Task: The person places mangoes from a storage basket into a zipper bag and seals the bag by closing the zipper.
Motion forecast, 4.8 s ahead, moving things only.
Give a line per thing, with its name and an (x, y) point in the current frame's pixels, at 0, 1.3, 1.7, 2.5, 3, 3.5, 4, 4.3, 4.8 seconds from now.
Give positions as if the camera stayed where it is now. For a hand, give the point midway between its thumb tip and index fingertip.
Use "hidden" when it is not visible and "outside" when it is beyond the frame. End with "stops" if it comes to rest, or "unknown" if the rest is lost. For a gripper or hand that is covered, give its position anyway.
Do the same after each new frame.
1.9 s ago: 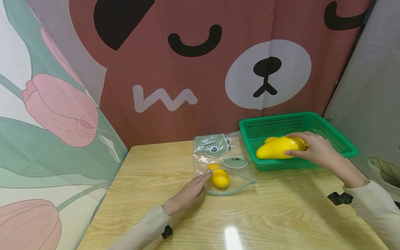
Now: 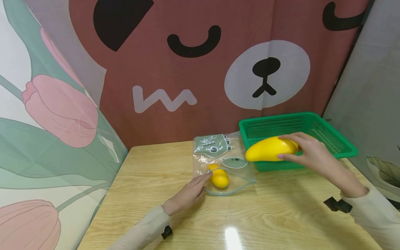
large yellow mango: (271, 149) (264, 157) (261, 159) (257, 163) (253, 169) (249, 173) (246, 176) (245, 178) (242, 182)
right hand: (281, 149) (275, 157) (272, 159) (268, 164) (264, 170) (260, 175) (257, 178) (255, 180) (253, 185)

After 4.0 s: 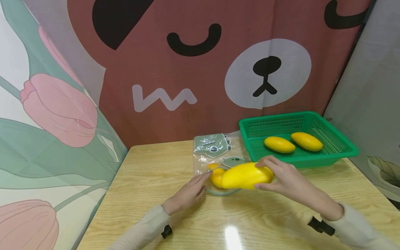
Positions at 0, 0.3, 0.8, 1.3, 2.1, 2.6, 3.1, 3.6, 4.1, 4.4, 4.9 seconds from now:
large yellow mango: (247, 176) (246, 178) (243, 181) (242, 186) (238, 190) (238, 190) (236, 189) (234, 190) stops
right hand: (258, 178) (256, 180) (253, 185) (252, 188) (246, 194) (246, 196) (244, 195) (240, 196) (241, 200) stops

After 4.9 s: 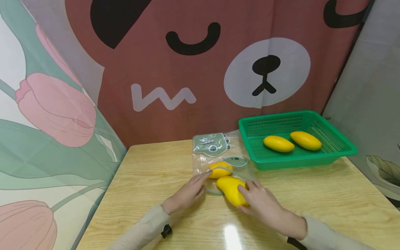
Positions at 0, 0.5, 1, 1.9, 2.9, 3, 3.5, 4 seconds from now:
large yellow mango: (233, 191) (230, 188) (226, 186) (224, 182) (222, 183) (222, 183) (219, 180) (218, 179)
small orange-yellow mango: (220, 169) (218, 167) (216, 166) (217, 162) (217, 161) stops
right hand: (241, 200) (235, 198) (230, 196) (229, 193) (228, 194) (228, 193) (224, 190) (226, 187)

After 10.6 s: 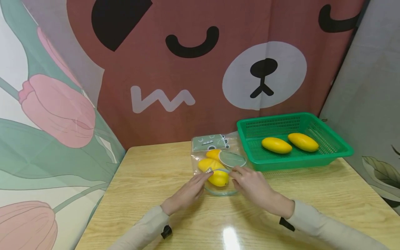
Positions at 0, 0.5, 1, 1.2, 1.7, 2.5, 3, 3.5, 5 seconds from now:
right hand: (233, 179) (238, 171) (242, 166) (242, 164) (245, 159) (251, 152) (255, 148) (259, 146) (267, 143)

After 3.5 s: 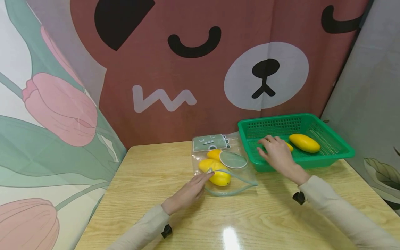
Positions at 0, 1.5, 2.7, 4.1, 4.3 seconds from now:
right hand: (260, 146) (268, 144) (274, 143) (281, 144) (282, 147)

